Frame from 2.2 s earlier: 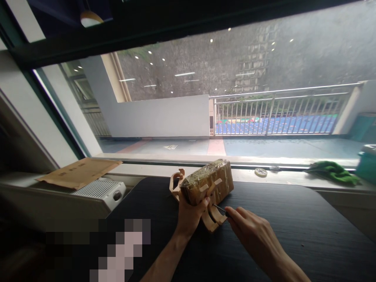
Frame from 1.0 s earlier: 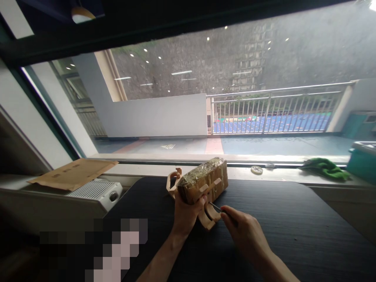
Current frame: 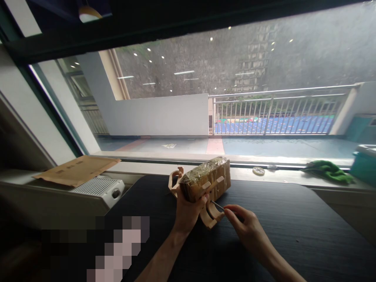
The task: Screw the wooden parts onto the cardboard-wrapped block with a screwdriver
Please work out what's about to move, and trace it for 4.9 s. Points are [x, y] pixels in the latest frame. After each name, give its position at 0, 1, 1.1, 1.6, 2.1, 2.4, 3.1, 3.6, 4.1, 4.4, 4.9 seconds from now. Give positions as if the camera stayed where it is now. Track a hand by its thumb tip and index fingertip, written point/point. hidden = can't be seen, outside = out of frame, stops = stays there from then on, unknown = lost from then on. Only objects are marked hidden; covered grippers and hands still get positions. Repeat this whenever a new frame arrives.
right hand: [226, 210]/[223, 211] [228, 212]/[224, 213] [230, 216]/[224, 206] [226, 214]/[226, 220] [231, 213]/[226, 213] [226, 214]/[224, 218] [230, 213]/[225, 212] [229, 216]/[224, 211] [227, 214]/[224, 217] [227, 217]/[222, 217] [229, 213]/[227, 216]

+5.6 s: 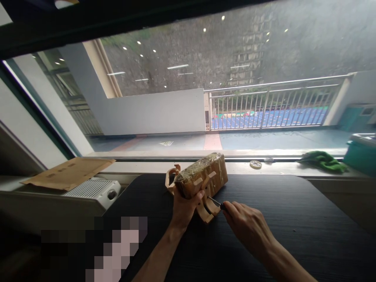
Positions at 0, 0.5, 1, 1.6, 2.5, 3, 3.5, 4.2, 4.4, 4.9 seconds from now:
right hand: [227, 211]/[224, 213] [228, 211]/[225, 206] [226, 205]/[224, 212] [227, 209]/[224, 209] [226, 208]/[222, 205] [229, 211]/[221, 203] [224, 205]/[221, 210] [226, 205]/[223, 205] [226, 204]/[224, 207] [225, 208]/[221, 204]

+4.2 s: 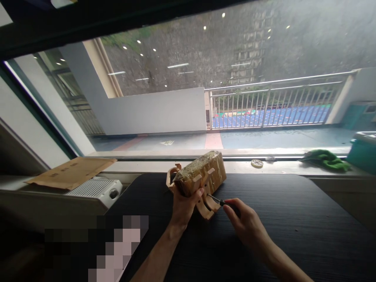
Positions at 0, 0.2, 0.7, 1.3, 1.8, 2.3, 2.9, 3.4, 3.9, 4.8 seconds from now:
cardboard-wrapped block with wooden parts: [201, 175] [201, 175] [201, 175] [247, 245] [245, 241] [244, 240] [243, 241] [242, 242] [228, 199] [206, 179]
black-handled screwdriver: [223, 203] [223, 203] [222, 204] [239, 217] [225, 211] [212, 209] [211, 210] [254, 211] [255, 196] [225, 197]
left hand: [202, 188]/[184, 173] [202, 188]/[183, 173] [201, 187]/[182, 173] [205, 189]/[207, 196] [212, 237]/[202, 196] [206, 226]/[196, 196] [212, 229]/[193, 190] [184, 194]/[188, 191] [198, 187]/[197, 177] [196, 184]/[185, 175]
right hand: [226, 205]/[224, 204] [227, 203]/[225, 207] [226, 207]/[222, 203] [244, 218]/[244, 227] [238, 208]/[235, 222] [219, 198]/[218, 206] [220, 200]/[218, 209] [258, 213]/[267, 232] [259, 197]/[254, 202] [229, 204]/[226, 195]

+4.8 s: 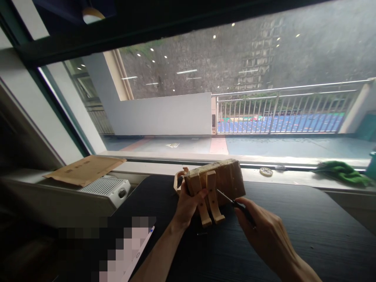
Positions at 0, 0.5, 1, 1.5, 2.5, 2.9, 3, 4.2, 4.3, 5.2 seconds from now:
cardboard-wrapped block with wooden parts: [216, 185] [194, 163] [211, 176] [232, 199] [223, 188] stops
black-handled screwdriver: [236, 204] [223, 232] [242, 251] [259, 259] [243, 216] [243, 217] [244, 216] [236, 214] [240, 217] [241, 215]
left hand: [206, 189]/[194, 179] [180, 175]/[175, 170] [195, 186]/[190, 180] [213, 197]/[206, 186] [217, 200]/[201, 185] [217, 201]/[200, 185] [218, 202]/[201, 185] [218, 202]/[202, 186] [217, 202]/[202, 186] [219, 202]/[203, 189]
right hand: [240, 212]/[236, 203] [229, 232]/[223, 233] [248, 245]/[242, 253] [265, 252]/[258, 250] [250, 225]/[239, 210] [250, 225]/[240, 211] [250, 225]/[241, 211] [249, 228]/[236, 213] [246, 225]/[238, 211] [243, 218]/[237, 211]

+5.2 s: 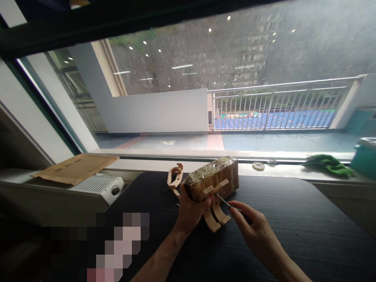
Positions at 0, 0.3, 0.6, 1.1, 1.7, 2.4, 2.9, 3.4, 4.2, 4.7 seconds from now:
black-handled screwdriver: [231, 208] [228, 207] [232, 208] [231, 208] [234, 213] [229, 219] [236, 211] [223, 212] [228, 213] [227, 211]
left hand: [211, 196]/[195, 183] [210, 197]/[195, 185] [211, 197]/[194, 186] [210, 195]/[194, 183] [203, 189]/[191, 180] [205, 190]/[192, 180] [209, 193]/[193, 180] stops
right hand: [233, 210]/[228, 204] [234, 216]/[226, 206] [231, 212]/[226, 205] [231, 211]/[227, 216] [240, 222]/[233, 210] [233, 226]/[227, 219] [235, 215]/[234, 215] [248, 231]/[223, 215] [233, 220]/[223, 212] [237, 225]/[221, 213]

